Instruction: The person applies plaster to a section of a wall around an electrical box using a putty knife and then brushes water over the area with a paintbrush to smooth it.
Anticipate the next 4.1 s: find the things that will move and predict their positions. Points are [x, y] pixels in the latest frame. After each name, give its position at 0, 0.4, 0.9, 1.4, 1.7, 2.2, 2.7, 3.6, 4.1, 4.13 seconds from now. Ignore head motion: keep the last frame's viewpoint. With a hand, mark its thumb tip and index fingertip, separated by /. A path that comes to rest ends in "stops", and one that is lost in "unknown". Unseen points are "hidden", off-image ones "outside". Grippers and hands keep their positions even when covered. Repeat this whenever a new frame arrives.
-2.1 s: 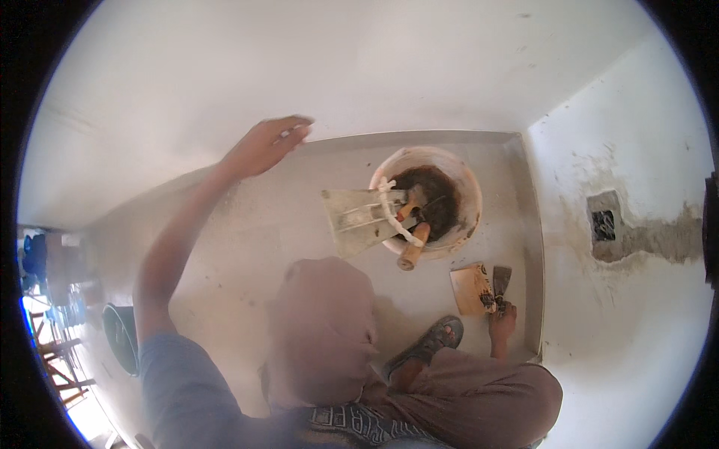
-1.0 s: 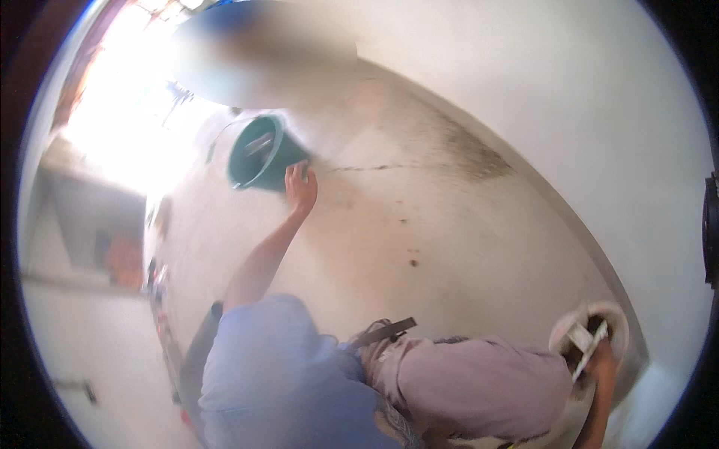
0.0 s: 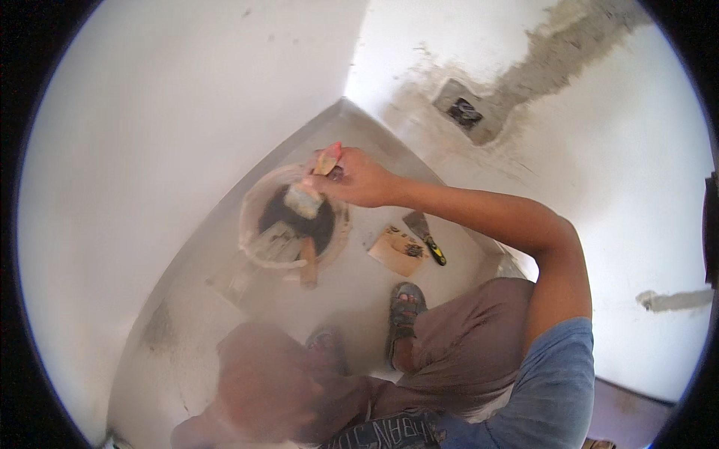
wooden-handled paintbrush: [313, 187] [448, 163] [477, 174] [519, 153] [493, 162] [473, 175] [510, 149] [331, 191] [336, 186] [352, 183]
left hand: [305, 417]/[300, 388] [359, 392]/[384, 360] [358, 396]/[382, 366] [368, 419]/[393, 388] [367, 422]/[394, 391] [370, 425]/[394, 395] [381, 426]/[407, 398] [385, 415]/[394, 389] [385, 400]/[399, 367] [387, 401]/[401, 368]
right hand: [308, 186]/[312, 182] [446, 165]/[442, 155] [477, 169]/[461, 163] [515, 153]/[517, 147] [497, 169]/[497, 161] [474, 195]/[468, 180] [504, 175]/[496, 156] [329, 191]/[340, 188] [330, 193]/[340, 193] [347, 188]/[354, 187]

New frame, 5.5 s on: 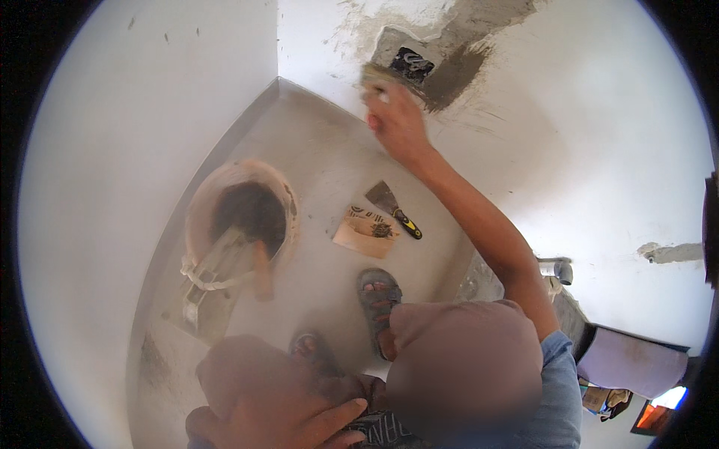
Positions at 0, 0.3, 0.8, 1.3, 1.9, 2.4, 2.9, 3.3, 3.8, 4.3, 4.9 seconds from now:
wooden-handled paintbrush: [377, 85] [420, 104] [357, 87] [359, 98] [346, 131] [345, 103] [261, 176] [299, 283] [292, 395] outside outside
left hand: [350, 433]/[360, 402] [343, 444]/[351, 414] [345, 448]/[350, 420] outside/[350, 426] outside/[348, 431] [356, 395]/[343, 356] [373, 409]/[354, 387] [417, 367]/[410, 362] outside outside outside
right hand: [370, 118]/[369, 101] [426, 138]/[419, 122] [362, 103]/[354, 91] [352, 121]/[345, 115] [349, 142]/[340, 133] [351, 90]/[342, 81] [248, 143]/[263, 141] [286, 288]/[295, 279] [265, 391]/[283, 371] outside outside

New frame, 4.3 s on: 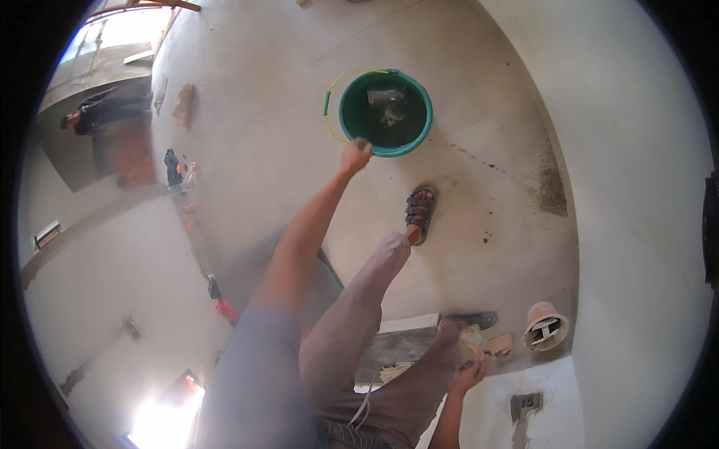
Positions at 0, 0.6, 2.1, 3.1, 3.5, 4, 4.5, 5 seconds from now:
wooden-handled paintbrush: [474, 346] [448, 322] [446, 327] [449, 339] [437, 304] [438, 310] [449, 327] [457, 344]
clear cut-off plastic bottle cup: [385, 98] [407, 117] [402, 120] [402, 116] [402, 130] [413, 113] [400, 120] [402, 134]
left hand: [369, 144]/[365, 144] [398, 114]/[398, 125] [382, 112]/[385, 123] [382, 110]/[383, 111] [405, 111]/[401, 109] [407, 117]/[403, 116] [387, 134]/[386, 131] [385, 136]/[388, 133]
right hand: [481, 360]/[480, 352] [461, 332]/[455, 330] [456, 337]/[453, 333] [453, 350]/[451, 346] [443, 319]/[441, 316] [442, 322]/[441, 320] [451, 343]/[451, 336] [459, 357]/[457, 349]

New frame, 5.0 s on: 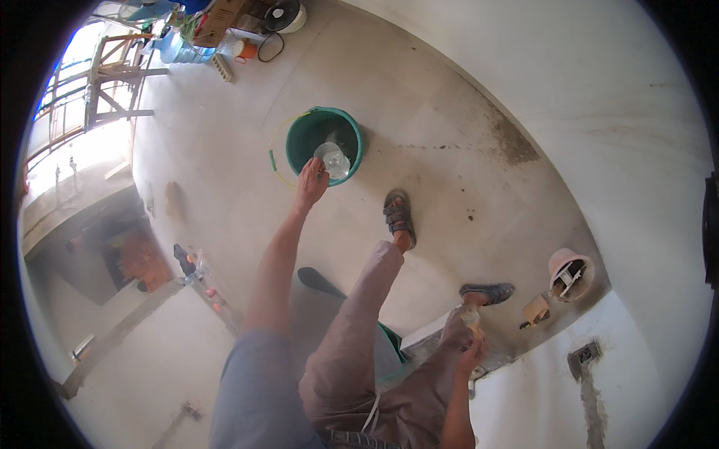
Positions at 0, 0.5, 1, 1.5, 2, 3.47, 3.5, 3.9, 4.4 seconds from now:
wooden-handled paintbrush: [473, 324] [490, 323] [522, 370] [566, 360] [566, 326] [561, 325] [561, 323] [563, 348] [569, 356]
clear cut-off plastic bottle cup: [331, 162] [376, 174] [550, 307] [564, 319] [561, 306] stops
left hand: [320, 170]/[321, 166] [358, 192]/[371, 187] [536, 303]/[542, 310] [563, 312]/[562, 316] [563, 301]/[559, 305] [585, 308]/[584, 306] [584, 309]/[583, 307] [577, 311]/[576, 308] [575, 311]/[574, 310]
right hand: [480, 336]/[476, 329] [490, 338]/[490, 331] [516, 383]/[514, 379] [561, 369]/[560, 367] [568, 331]/[565, 331] [558, 330]/[558, 327] [557, 329]/[558, 326] [558, 352]/[559, 351] [563, 361]/[565, 361]

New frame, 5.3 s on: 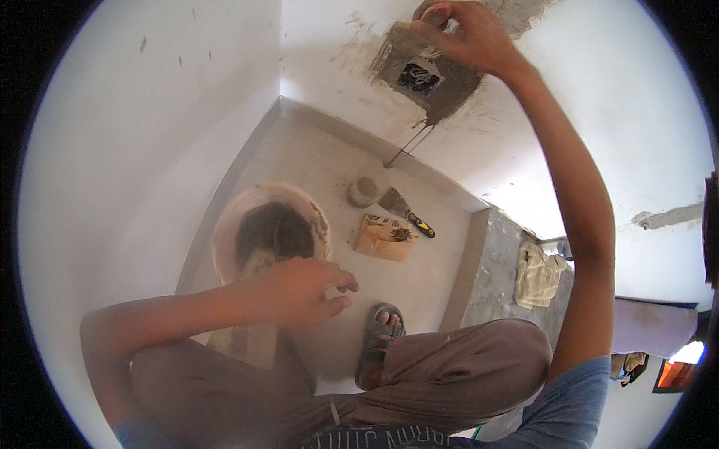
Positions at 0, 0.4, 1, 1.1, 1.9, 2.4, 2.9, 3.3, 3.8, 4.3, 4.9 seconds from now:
wooden-handled paintbrush: [427, 27] [435, 46] [396, 176] [379, 183] [375, 183] [386, 190] [388, 108] [393, 121] [437, 134] [410, 120] [444, 132]
left hand: [343, 304]/[351, 290] [343, 321]/[345, 305] [333, 323]/[337, 310] [331, 329]/[333, 317] [328, 328]/[329, 317] [328, 322]/[330, 311] [327, 316]/[328, 307] [325, 317]/[325, 311] [324, 322]/[323, 312] stops
right hand: [423, 29]/[429, 22] [454, 47]/[454, 39] [405, 172]/[406, 172] [385, 175]/[391, 176] [374, 176]/[380, 178] [394, 198]/[391, 186] [388, 131]/[389, 121] [395, 163]/[392, 134] [430, 175]/[434, 143] [400, 146]/[407, 120] [440, 166]/[440, 138]

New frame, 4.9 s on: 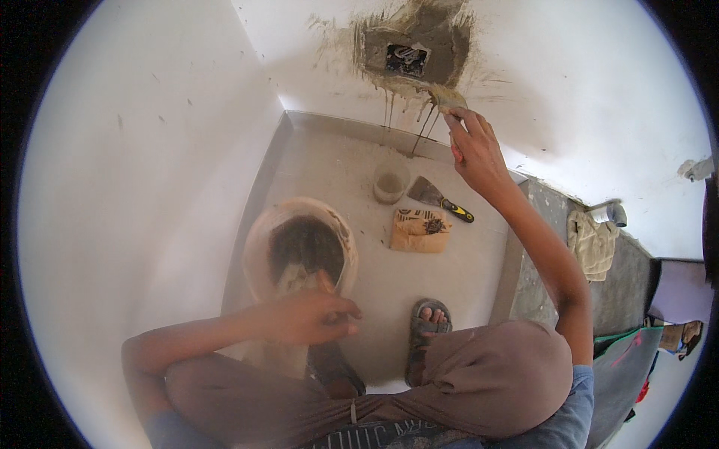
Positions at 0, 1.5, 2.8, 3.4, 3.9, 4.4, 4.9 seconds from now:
wooden-handled paintbrush: [451, 108] [390, 62] [404, 181] [381, 91] [372, 53] [437, 46] [442, 47]
right hand: [456, 146]/[447, 116] [401, 68]/[402, 56] [411, 182]/[414, 175] [382, 98]/[388, 86] [380, 73]/[380, 57] [456, 91]/[444, 71] [457, 90]/[446, 71]

